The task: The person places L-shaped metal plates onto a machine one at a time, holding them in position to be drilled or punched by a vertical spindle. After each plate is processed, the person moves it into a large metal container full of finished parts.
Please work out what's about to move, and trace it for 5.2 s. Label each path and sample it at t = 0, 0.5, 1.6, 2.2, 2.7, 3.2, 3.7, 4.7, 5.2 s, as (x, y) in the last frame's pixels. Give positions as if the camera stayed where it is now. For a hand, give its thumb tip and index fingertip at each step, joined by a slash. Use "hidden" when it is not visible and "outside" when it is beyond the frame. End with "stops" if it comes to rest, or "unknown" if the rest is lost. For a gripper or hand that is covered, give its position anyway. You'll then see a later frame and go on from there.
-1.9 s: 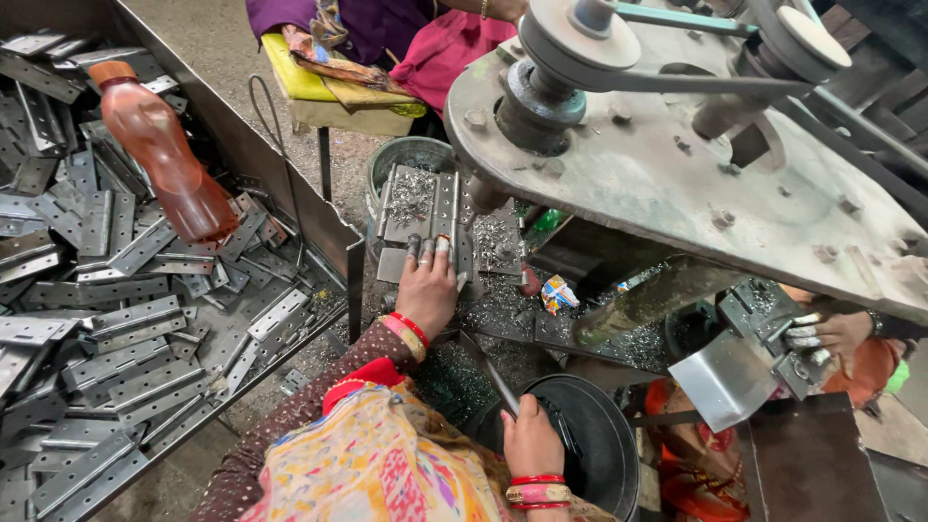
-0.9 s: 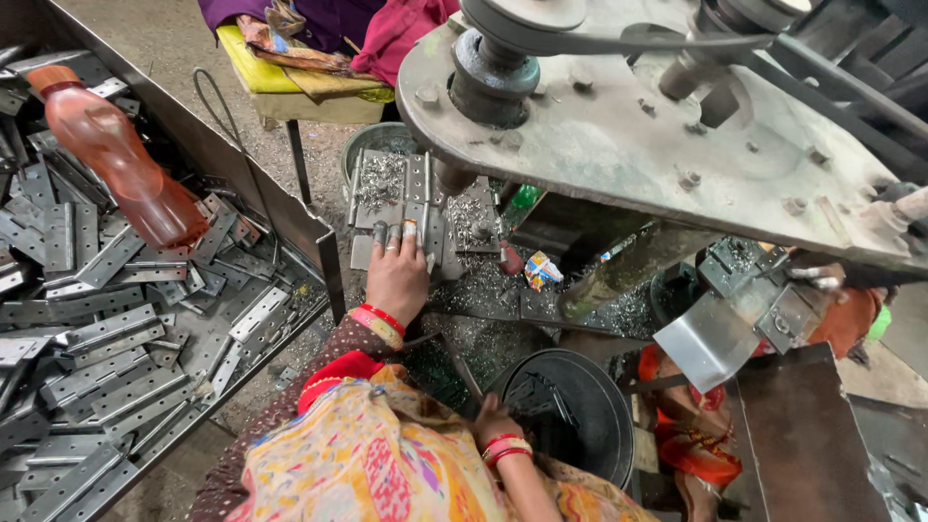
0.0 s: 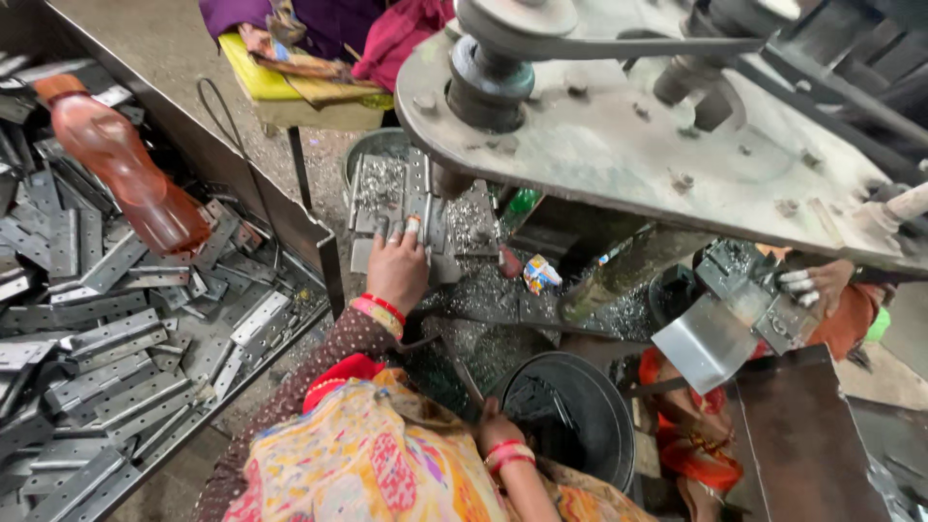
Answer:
bent metal feed lever: (464, 376) (461, 371) (481, 357) (480, 357) (479, 357) (473, 365) (473, 361) (466, 368) (471, 371)
perforated steel hinge plate: (418, 220) (416, 206) (432, 224) (431, 237) (435, 266) (435, 238) (426, 236) (426, 217) (428, 207)
left hand: (420, 254)/(416, 246) (421, 242)/(417, 240) (436, 268)/(432, 258) (431, 271)/(435, 254) (432, 296)/(424, 266) (432, 261)/(424, 234) (423, 263)/(419, 242) (430, 256)/(422, 248) (434, 246)/(426, 239)
right hand: (471, 421)/(494, 404) (487, 395)/(495, 407) (492, 407)/(519, 400) (492, 400)/(517, 394) (490, 401)/(515, 395) (482, 412)/(504, 400) (486, 418)/(509, 402) (471, 418)/(497, 393) (492, 412)/(505, 402)

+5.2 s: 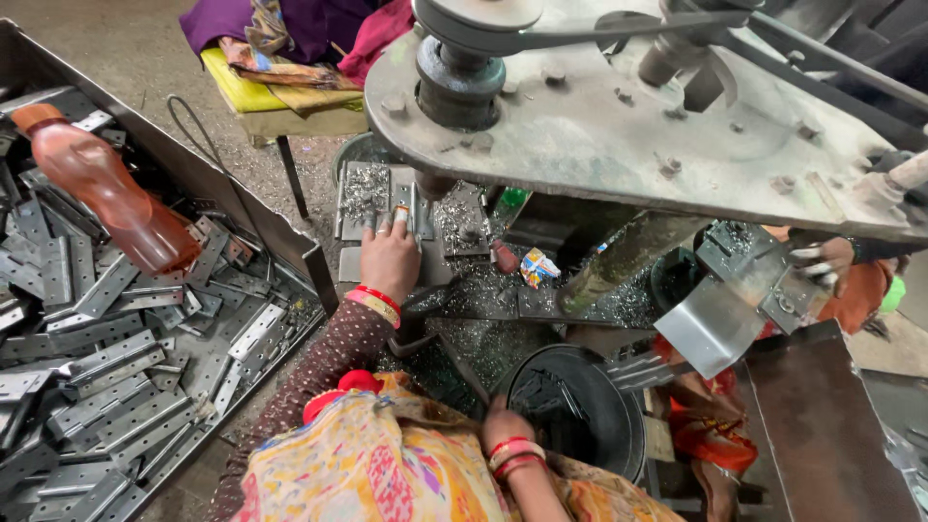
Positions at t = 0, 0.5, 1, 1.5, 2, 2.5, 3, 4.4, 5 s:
bent metal feed lever: (464, 370) (471, 359) (470, 355) (470, 352) (472, 355) (472, 365) (463, 362) (468, 358) (461, 363)
perforated steel hinge plate: (407, 207) (402, 204) (407, 194) (405, 200) (405, 200) (405, 200) (405, 200) (398, 185) (398, 174)
perforated steel hinge plate: hidden hidden hidden (120, 394) (118, 395) (360, 268) (391, 263) (403, 236) (404, 226)
left hand: (414, 247)/(406, 240) (407, 258)/(404, 249) (409, 250)/(404, 252) (151, 362)/(99, 340) (129, 415)/(130, 397) (370, 304)/(376, 274) (393, 294)/(375, 269) (405, 270)/(402, 267) (406, 266)/(400, 262)
right hand: (488, 409)/(501, 398) (485, 410)/(510, 395) (462, 389)/(492, 388) (486, 378)/(511, 373) (489, 397)/(511, 386) (489, 404)/(509, 400) (483, 402)/(502, 396) (485, 412)/(506, 398) (486, 423)/(506, 405)

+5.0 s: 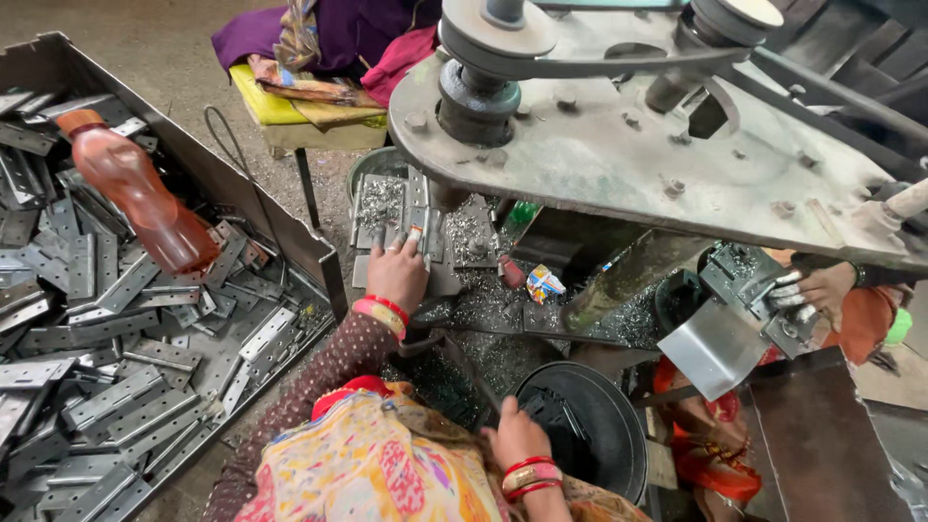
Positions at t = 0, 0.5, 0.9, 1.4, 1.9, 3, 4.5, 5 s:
perforated steel hinge plate: (422, 229) (425, 212) (430, 214) (431, 211) (426, 205) (448, 291) (429, 242) (433, 231)
left hand: (422, 268)/(415, 263) (422, 250)/(419, 251) (433, 257)/(425, 258) (432, 250)/(427, 250) (431, 244)/(424, 249) (429, 323)/(435, 303) (424, 278)/(417, 267) (428, 261)/(421, 255)

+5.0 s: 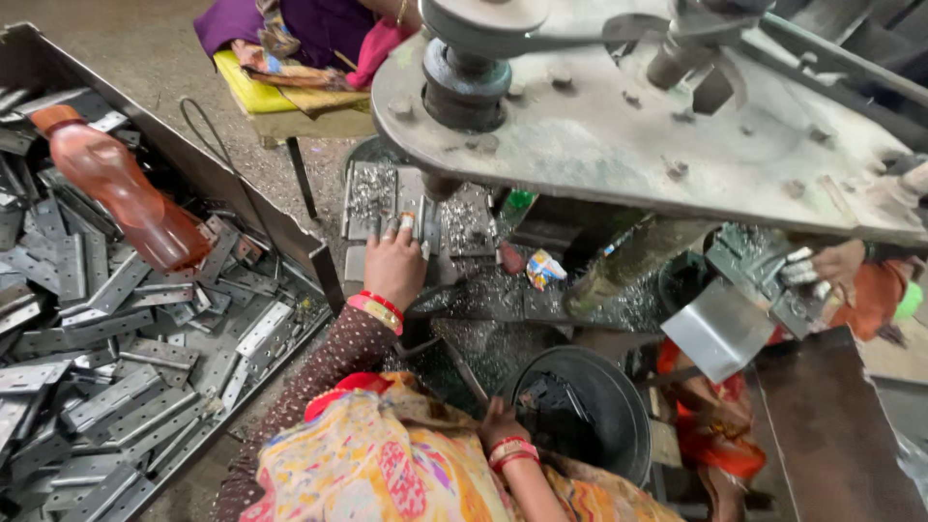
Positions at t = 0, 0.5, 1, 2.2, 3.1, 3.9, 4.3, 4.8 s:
bent metal feed lever: (464, 371) (471, 365) (467, 361) (477, 347) (476, 367) stops
perforated steel hinge plate: (418, 223) (415, 211) (408, 214) (415, 200) (415, 200) (415, 200) (411, 192) (409, 193)
perforated steel hinge plate: hidden hidden hidden (66, 392) (170, 340) (416, 263) (412, 242) (413, 241)
left hand: (414, 254)/(406, 249) (421, 249)/(411, 247) (411, 261)/(404, 255) (87, 390)/(79, 370) (162, 364)/(161, 351) (419, 303)/(407, 280) (414, 286)/(404, 274) (413, 281)/(406, 275)
right hand: (475, 418)/(492, 403) (489, 413)/(510, 403) (485, 418)/(510, 402) (498, 380)/(517, 381) (493, 400)/(509, 397) (488, 399)/(508, 393) (482, 425)/(506, 408) (491, 424)/(513, 408)

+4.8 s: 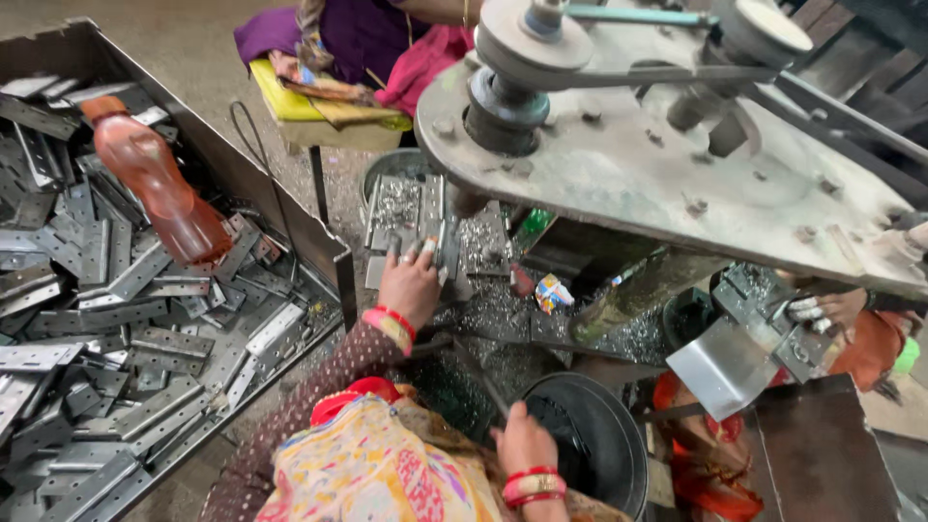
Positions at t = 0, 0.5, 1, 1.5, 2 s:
perforated steel hinge plate: (438, 197) (436, 176) hidden hidden hidden
perforated steel hinge plate: (439, 244) (437, 226) (444, 216) (447, 202) (450, 213)
left hand: (435, 282)/(429, 276) (438, 266)/(430, 266) (443, 254)/(437, 252) (443, 245)/(439, 244) (453, 256)/(444, 263)
right hand: (495, 432)/(518, 419) (491, 419)/(499, 413) (496, 417)/(502, 415) (495, 418)/(518, 407) (504, 429)/(525, 416)

